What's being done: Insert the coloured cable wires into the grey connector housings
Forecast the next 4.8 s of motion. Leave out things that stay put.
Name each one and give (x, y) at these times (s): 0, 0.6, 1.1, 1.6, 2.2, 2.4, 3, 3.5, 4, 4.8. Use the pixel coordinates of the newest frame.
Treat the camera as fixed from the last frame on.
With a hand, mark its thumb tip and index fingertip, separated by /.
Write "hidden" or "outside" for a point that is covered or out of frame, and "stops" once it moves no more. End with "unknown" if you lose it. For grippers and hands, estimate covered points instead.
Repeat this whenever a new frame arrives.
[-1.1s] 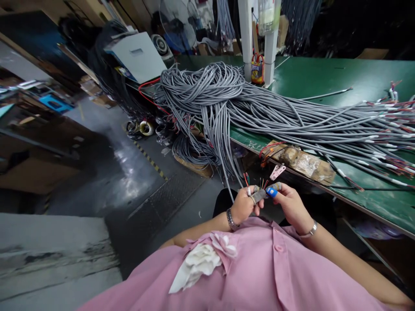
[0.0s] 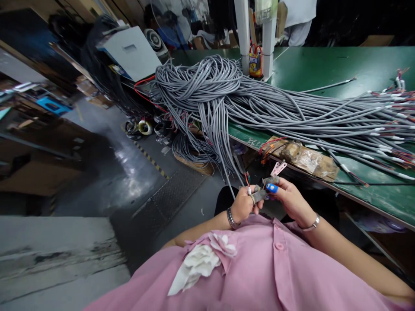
grey cable with coloured wire ends: (250, 188) (250, 190) (250, 190) (247, 187) (255, 179) (257, 180) (251, 182) (255, 181) (250, 184) (251, 184)
left hand: (266, 191)/(262, 203) (267, 191)/(263, 205) (267, 192)/(263, 204) (264, 190)/(261, 199) (273, 186)/(270, 192) (274, 187)/(271, 194) (271, 187)/(267, 195) (273, 186)/(269, 193) (268, 187)/(265, 195) (268, 187)/(266, 195)
right hand: (268, 187)/(267, 186) (268, 187)/(268, 187) (267, 188)/(268, 188) (279, 180)/(276, 187) (290, 161)/(275, 171) (290, 161)/(277, 170) (288, 165)/(277, 171) (288, 161)/(277, 167) (287, 164)/(277, 169) (293, 162)/(277, 168)

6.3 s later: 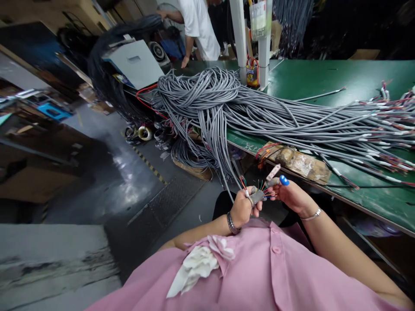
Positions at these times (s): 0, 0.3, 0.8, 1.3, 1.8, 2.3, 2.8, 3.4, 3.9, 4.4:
grey cable with coloured wire ends: (246, 193) (247, 194) (247, 197) (250, 186) (252, 184) (249, 193) (252, 194) (249, 194) (245, 191) (245, 191)
left hand: (263, 193)/(260, 203) (265, 195)/(261, 206) (264, 197)/(262, 206) (267, 186)/(266, 196) (267, 187)/(266, 195) (267, 193)/(263, 204) (269, 198)/(266, 206) (265, 195)/(262, 203) (262, 190)/(260, 200) (261, 190)/(260, 199)
right hand: (281, 179)/(270, 184) (270, 190)/(268, 190) (272, 183)/(275, 188) (283, 168)/(270, 176) (283, 163)/(272, 169) (275, 182)/(269, 187) (267, 190)/(267, 194) (265, 191)/(265, 193) (269, 186)/(266, 188) (266, 188)/(266, 191)

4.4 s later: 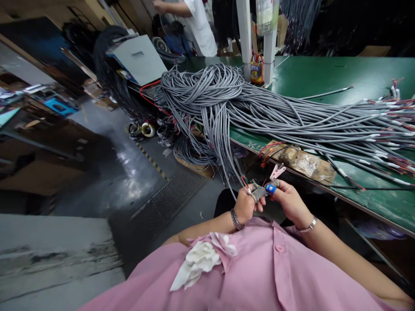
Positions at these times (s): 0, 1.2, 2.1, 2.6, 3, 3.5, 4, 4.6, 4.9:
grey cable with coloured wire ends: (248, 190) (251, 190) (249, 184) (249, 191) (248, 188) (251, 188) (251, 194) (250, 191) (257, 199)
left hand: (264, 189)/(263, 198) (268, 189)/(266, 197) (264, 183)/(265, 189) (266, 189)/(265, 197) (265, 185)/(264, 192) (268, 184)/(265, 193) (267, 193)/(265, 201) (267, 190)/(266, 197) (275, 202)/(272, 208)
right hand: (269, 187)/(270, 190) (289, 167)/(276, 173) (286, 167)/(277, 169) (288, 166)/(277, 172) (285, 170)/(278, 176) (285, 166)/(277, 169) (276, 184)/(273, 189) (274, 192)/(272, 190) (268, 190)/(270, 194)

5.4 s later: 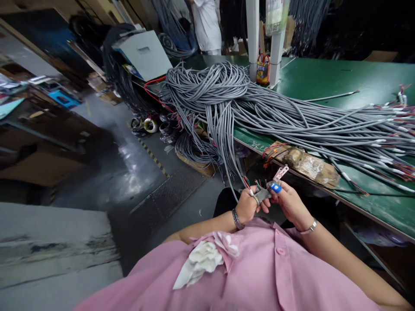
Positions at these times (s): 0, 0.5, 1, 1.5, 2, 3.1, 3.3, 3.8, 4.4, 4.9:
left hand: (268, 192)/(267, 198) (267, 191)/(266, 198) (267, 190)/(266, 198) (265, 189)/(265, 195) (262, 187)/(260, 191) (261, 186)/(261, 193) (264, 186)/(263, 193) (275, 189)/(271, 196) (273, 192)/(270, 199) (271, 189)/(268, 195)
right hand: (272, 186)/(272, 191) (284, 179)/(284, 184) (269, 187)/(270, 191) (270, 187)/(271, 191) (269, 190)/(271, 192) (280, 183)/(279, 186) (292, 171)/(281, 178) (287, 167)/(279, 174) (292, 167)/(280, 175) (291, 169)/(279, 175)

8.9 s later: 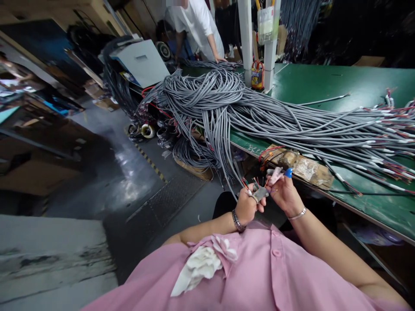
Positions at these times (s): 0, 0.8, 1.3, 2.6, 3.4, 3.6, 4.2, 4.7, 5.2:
grey cable with coloured wire ends: (249, 192) (247, 188) (251, 189) (254, 192) (246, 192) (248, 194) (255, 202) (260, 207) (266, 200)
left hand: (265, 190)/(263, 196) (265, 184)/(261, 191) (267, 185)/(263, 192) (266, 190)/(260, 194) (260, 188)/(255, 194) (263, 191)/(261, 195) (267, 209)/(270, 204) (270, 215)/(269, 210) (276, 204)/(272, 210)
right hand: (289, 170)/(275, 175) (285, 173)/(275, 179) (283, 170)/(275, 172) (283, 169)/(276, 174) (291, 180)/(287, 183) (293, 184)/(288, 186) (280, 209)/(278, 203) (266, 205)/(265, 203) (274, 199)/(271, 195)

